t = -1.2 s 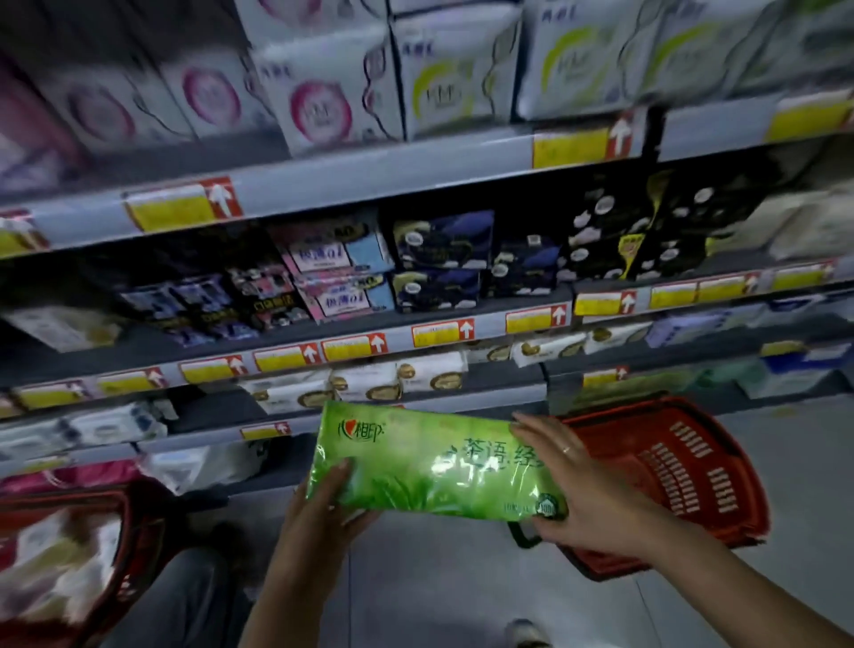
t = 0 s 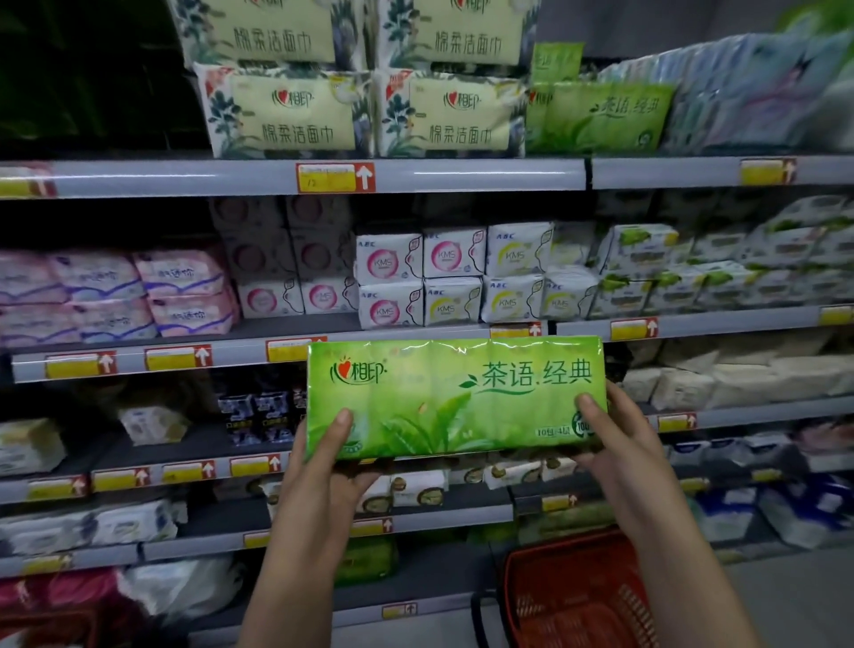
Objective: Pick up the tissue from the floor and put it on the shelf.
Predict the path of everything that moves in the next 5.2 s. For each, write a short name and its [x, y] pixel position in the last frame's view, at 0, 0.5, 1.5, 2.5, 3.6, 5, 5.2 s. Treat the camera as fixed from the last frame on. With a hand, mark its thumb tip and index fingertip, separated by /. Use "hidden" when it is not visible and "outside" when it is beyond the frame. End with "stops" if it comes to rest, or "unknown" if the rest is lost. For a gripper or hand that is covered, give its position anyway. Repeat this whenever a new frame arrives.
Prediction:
green tissue multipack: [456, 397] [534, 330] [625, 249] [653, 221] [661, 172] [637, 99] [632, 100]
left hand: [353, 424]/[325, 396] [449, 343]/[400, 328] [579, 252]/[506, 257] [629, 226]/[546, 239] [613, 180]/[559, 185] [563, 125]/[576, 124] [566, 123]/[577, 124]
right hand: [582, 398]/[586, 373] [651, 328]/[656, 310] [726, 242]/[720, 235] [741, 220]/[749, 202] [763, 171]/[735, 163] [724, 97]/[711, 89] [710, 98]/[709, 86]

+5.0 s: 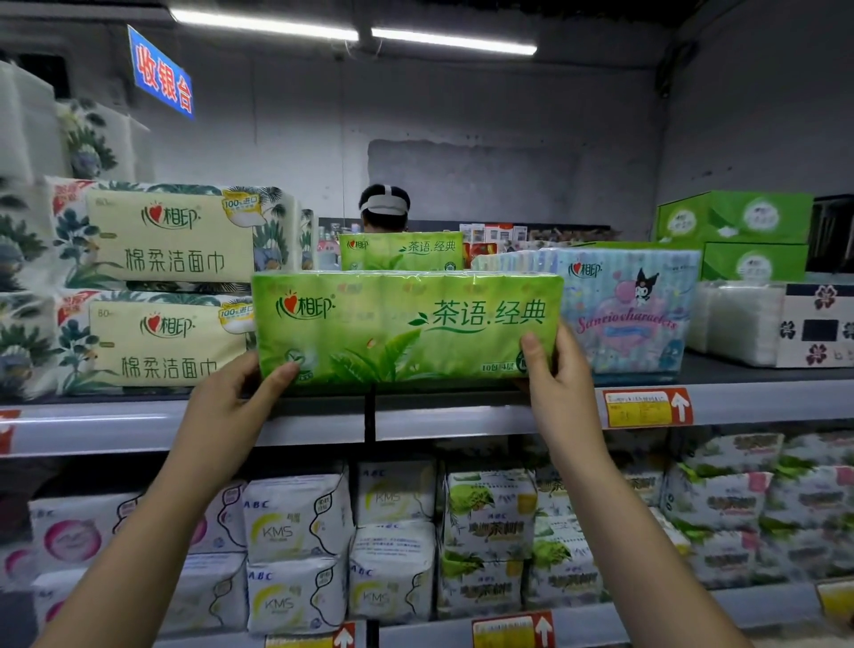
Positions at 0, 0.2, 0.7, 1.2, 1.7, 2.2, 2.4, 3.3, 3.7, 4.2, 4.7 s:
left hand: [295, 362]/[305, 364] [296, 362]/[308, 363] [297, 364]/[305, 365] [303, 367]/[298, 342] [303, 367]/[291, 355] [305, 361]/[295, 349] [306, 358]/[293, 342] [293, 335]/[281, 352] [296, 333]/[272, 302] [301, 359]/[286, 335] [258, 367]/[263, 347]
right hand: [526, 329]/[535, 306] [521, 323]/[534, 301] [522, 327]/[541, 301] [517, 326]/[534, 303] [513, 328]/[523, 305] [514, 329]/[517, 313] [512, 329]/[518, 315] [503, 341]/[545, 291] [504, 337]/[526, 287] [501, 355]/[523, 297] [501, 359]/[519, 326]

